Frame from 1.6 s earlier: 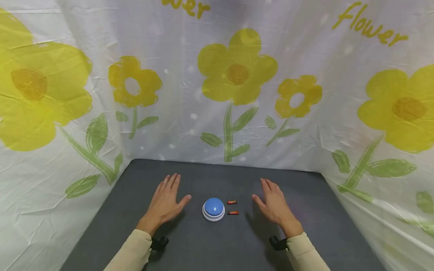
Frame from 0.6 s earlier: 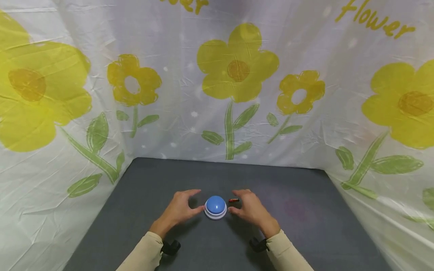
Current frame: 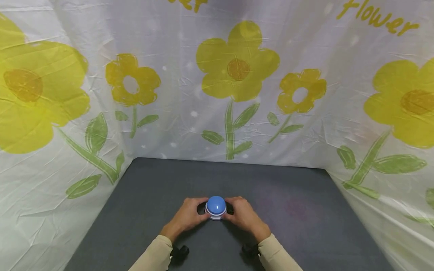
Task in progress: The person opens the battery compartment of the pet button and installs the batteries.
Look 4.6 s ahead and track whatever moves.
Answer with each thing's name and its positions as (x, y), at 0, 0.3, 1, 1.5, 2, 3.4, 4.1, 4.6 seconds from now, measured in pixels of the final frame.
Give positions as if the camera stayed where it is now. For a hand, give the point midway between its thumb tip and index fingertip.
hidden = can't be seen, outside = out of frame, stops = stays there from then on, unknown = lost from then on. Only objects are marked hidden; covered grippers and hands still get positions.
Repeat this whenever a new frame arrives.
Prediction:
blue and white pet button: (216, 207) (216, 207) (214, 194) (215, 185) (213, 187) (211, 207) stops
white battery cover: hidden hidden hidden hidden (213, 182) (211, 202) stops
left hand: (206, 207) (206, 206) (203, 193) (201, 183) (201, 185) (200, 207) stops
right hand: (219, 208) (219, 207) (220, 195) (221, 186) (219, 185) (216, 206) (207, 200) (206, 200)

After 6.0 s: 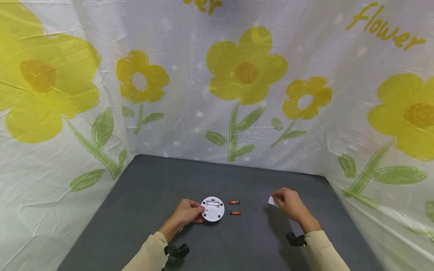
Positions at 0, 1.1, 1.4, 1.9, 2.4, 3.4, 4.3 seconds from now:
red and black battery: (235, 202) (235, 202) (235, 202) (234, 202) (234, 199) (214, 199) (212, 202)
white battery cover: (273, 202) (276, 215) stops
right hand: (268, 197) (265, 202) (253, 197) (232, 200) (230, 200) (209, 199) (210, 198)

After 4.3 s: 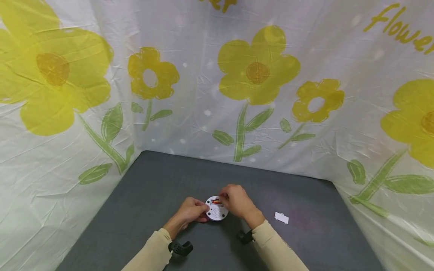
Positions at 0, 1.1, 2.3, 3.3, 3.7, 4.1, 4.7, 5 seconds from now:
red and black battery: (240, 214) (240, 214) (240, 214) (239, 214) (241, 210) (239, 203) (221, 197) (214, 200)
right hand: (216, 197) (218, 201) (239, 200) (236, 213) (239, 211) (236, 205) (217, 198) (211, 201)

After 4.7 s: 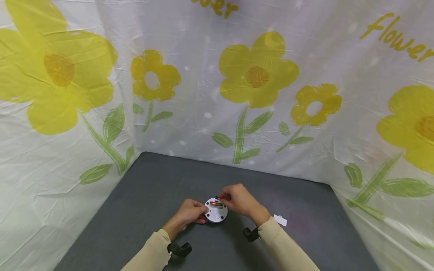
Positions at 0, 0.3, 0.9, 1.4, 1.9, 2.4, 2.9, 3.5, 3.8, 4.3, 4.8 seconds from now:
red and black battery: (220, 198) (213, 201) (213, 203) (214, 204) stops
right hand: (216, 199) (210, 202) (210, 204) (212, 201) (209, 199) (210, 201) (211, 201) (232, 194) (249, 195) (266, 204) (271, 214)

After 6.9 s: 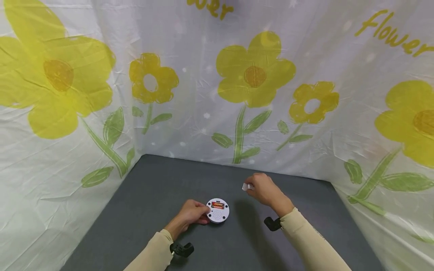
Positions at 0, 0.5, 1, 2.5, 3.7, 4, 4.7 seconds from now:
white battery cover: (247, 187) (233, 188) (223, 192) (215, 202) (216, 205) stops
right hand: (242, 188) (229, 189) (218, 192) (211, 201) (216, 200) (220, 199) (224, 210)

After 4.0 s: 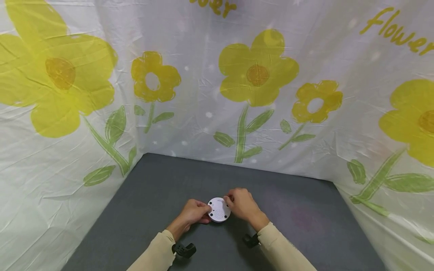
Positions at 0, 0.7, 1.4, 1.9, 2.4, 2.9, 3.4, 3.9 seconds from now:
blue and white pet button: (219, 209) (219, 210) (222, 204) (226, 199) (228, 195) (230, 202) (229, 207) (228, 210)
left hand: (207, 210) (207, 210) (210, 202) (214, 194) (218, 193) (220, 200) (220, 205) (218, 208)
right hand: (222, 198) (226, 209) (226, 206) (231, 195) (232, 194) (233, 200) (233, 204) (230, 206)

